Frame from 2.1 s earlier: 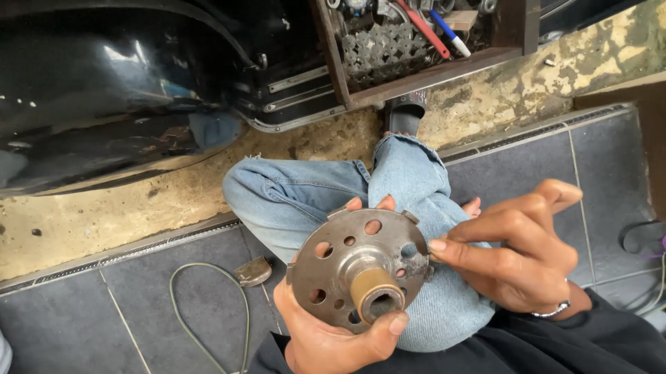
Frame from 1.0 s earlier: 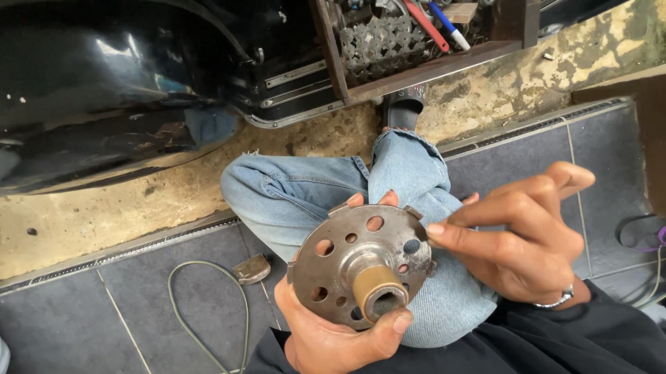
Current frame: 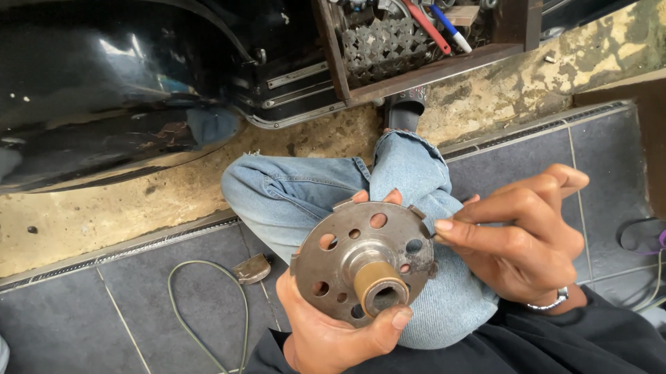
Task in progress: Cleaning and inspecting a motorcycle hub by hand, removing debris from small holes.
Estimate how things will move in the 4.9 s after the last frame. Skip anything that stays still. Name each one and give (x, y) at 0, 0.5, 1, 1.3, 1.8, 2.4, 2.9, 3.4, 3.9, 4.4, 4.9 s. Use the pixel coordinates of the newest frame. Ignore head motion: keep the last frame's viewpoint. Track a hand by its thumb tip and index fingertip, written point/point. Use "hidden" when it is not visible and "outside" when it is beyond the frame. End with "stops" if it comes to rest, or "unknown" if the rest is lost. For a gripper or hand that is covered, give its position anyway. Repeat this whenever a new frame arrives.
small dark piece of sandpaper: (431, 225) (424, 225) (429, 231) (428, 234) (422, 224) (425, 226) (425, 236) (425, 248) (424, 237) (423, 244) (424, 246)
left hand: (403, 310)/(370, 217) (399, 307)/(361, 218) (397, 314)/(357, 211) (398, 311)/(360, 221) (398, 310)/(354, 207) (399, 313)/(343, 213) (403, 316)/(349, 209) (401, 309)/(347, 209) (404, 315)/(342, 206) (399, 310)/(348, 210) (399, 309)/(348, 210)
right hand: (439, 215)/(441, 229) (419, 227)/(431, 228) (437, 218)/(436, 233) (434, 224)/(434, 234) (422, 226)/(428, 226) (419, 232)/(433, 230) (429, 224)/(430, 233) (431, 237)/(428, 244) (437, 220)/(425, 234) (430, 236)/(426, 241) (432, 239)/(427, 243)

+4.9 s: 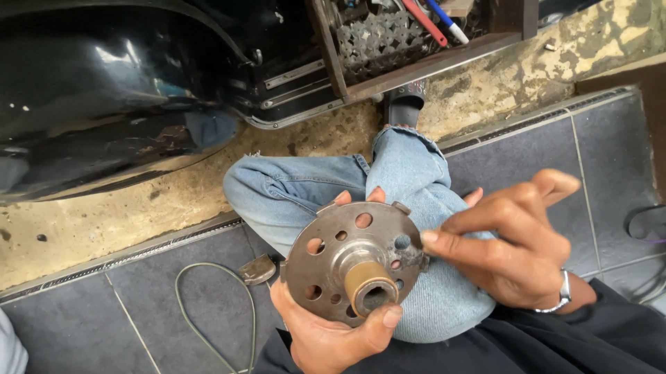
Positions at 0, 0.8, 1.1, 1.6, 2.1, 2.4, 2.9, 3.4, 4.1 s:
perforated metal hub with brass sleeve: (354, 264) (354, 262) (358, 263) (356, 263) (358, 261) (367, 263) (375, 262) (373, 264) (364, 264)
small dark piece of sandpaper: (420, 242) (419, 235) (424, 239) (422, 242) (424, 244) (452, 222) (457, 212) (452, 211) (440, 217)
left hand: (392, 307)/(341, 208) (388, 305)/(337, 200) (386, 305)/(350, 205) (388, 306)/(349, 204) (388, 306)/(350, 201) (389, 312)/(365, 206) (378, 315)/(373, 194) (381, 317)/(368, 199) (417, 321)/(371, 197)
right hand: (428, 235)/(423, 239) (414, 233)/(421, 233) (432, 221)/(425, 232) (436, 221)/(422, 233) (429, 233)/(430, 240) (447, 223)/(463, 222) (453, 214)/(469, 212) (449, 214)/(463, 209) (435, 234)/(437, 199)

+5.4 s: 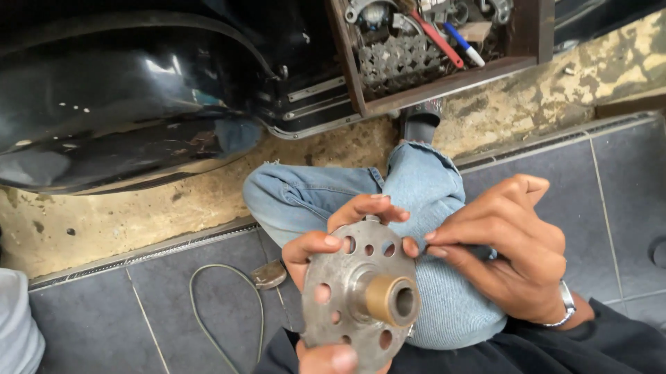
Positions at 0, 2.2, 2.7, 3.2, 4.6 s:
perforated metal hub with brass sleeve: (360, 293) hidden (398, 279) (402, 280) (401, 291)
small dark piece of sandpaper: (427, 246) (413, 230) (417, 232) (415, 232) (423, 237)
right hand: (425, 253)/(435, 241) (444, 252)/(422, 230) (443, 246)/(427, 229) (442, 253)/(424, 232) (444, 253)/(433, 235)

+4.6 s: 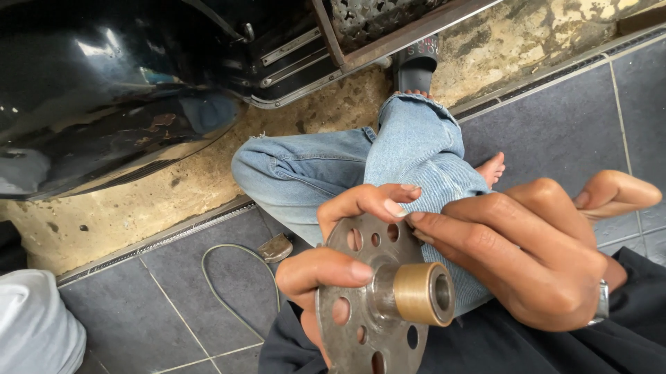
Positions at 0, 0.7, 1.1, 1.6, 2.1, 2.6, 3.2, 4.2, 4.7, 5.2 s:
perforated metal hub with brass sleeve: (375, 293) (373, 293) (356, 290) (346, 289) (344, 287) (339, 291) (332, 298) (334, 282) (335, 280) (339, 279)
small dark piece of sandpaper: (410, 223) (405, 228) (419, 224) (426, 222) (431, 221) (433, 218) (430, 225) (427, 230) (416, 247) (412, 242)
left hand: (352, 308)/(362, 266) (340, 296)/(354, 260) (366, 352)/(316, 255) (331, 346)/(283, 247) (326, 344)/(276, 244) (319, 343)/(274, 244) (310, 350)/(270, 243) (315, 353)/(302, 191) (393, 329)/(291, 197) (390, 325)/(318, 237)
right hand: (434, 240)/(420, 222) (434, 254)/(421, 235) (419, 237)/(426, 221) (420, 232)/(424, 210) (423, 227)/(427, 208) (428, 222)/(431, 207) (425, 226)/(428, 209) (430, 232)/(427, 221) (432, 241)/(422, 243) (438, 237)/(423, 242)

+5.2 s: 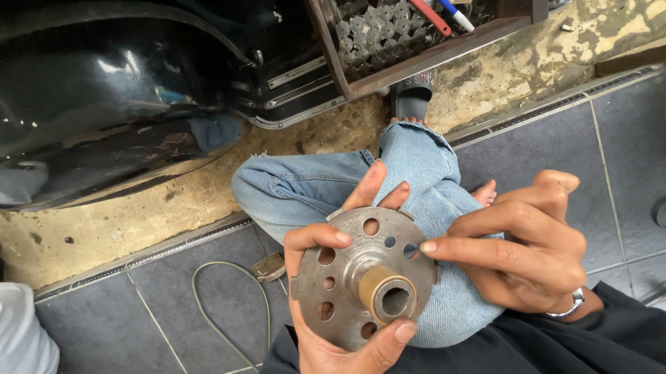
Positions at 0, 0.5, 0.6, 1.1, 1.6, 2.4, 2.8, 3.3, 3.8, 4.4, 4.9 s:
small dark piece of sandpaper: (418, 252) (415, 255) (414, 256) (418, 264) (416, 261) (413, 253) (413, 273) (414, 268) (416, 273) (416, 259) (412, 261)
right hand: (441, 250)/(430, 252) (448, 245)/(424, 254) (449, 244)/(423, 257) (446, 252)/(423, 263) (438, 255)/(419, 263) (440, 254)/(416, 253) (442, 265)/(415, 267) (443, 253)/(421, 263) (449, 256)/(419, 272) (452, 252)/(421, 266) (450, 251)/(419, 261)

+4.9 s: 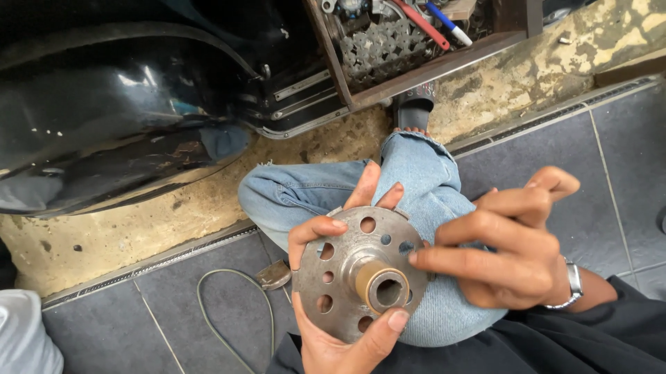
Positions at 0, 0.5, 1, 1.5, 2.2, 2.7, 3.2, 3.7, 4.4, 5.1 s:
small dark piece of sandpaper: (409, 259) (410, 259) (409, 258) (408, 254) (411, 254) (411, 242) (410, 237) (411, 241) (406, 238) (408, 247)
right hand: (444, 248)/(416, 258) (447, 240)/(415, 255) (443, 245)/(417, 254) (441, 248)/(416, 253) (444, 238)/(419, 249) (433, 237)/(418, 236) (430, 237)/(421, 235) (433, 240)/(420, 239) (430, 236)/(415, 237) (434, 241)/(416, 245)

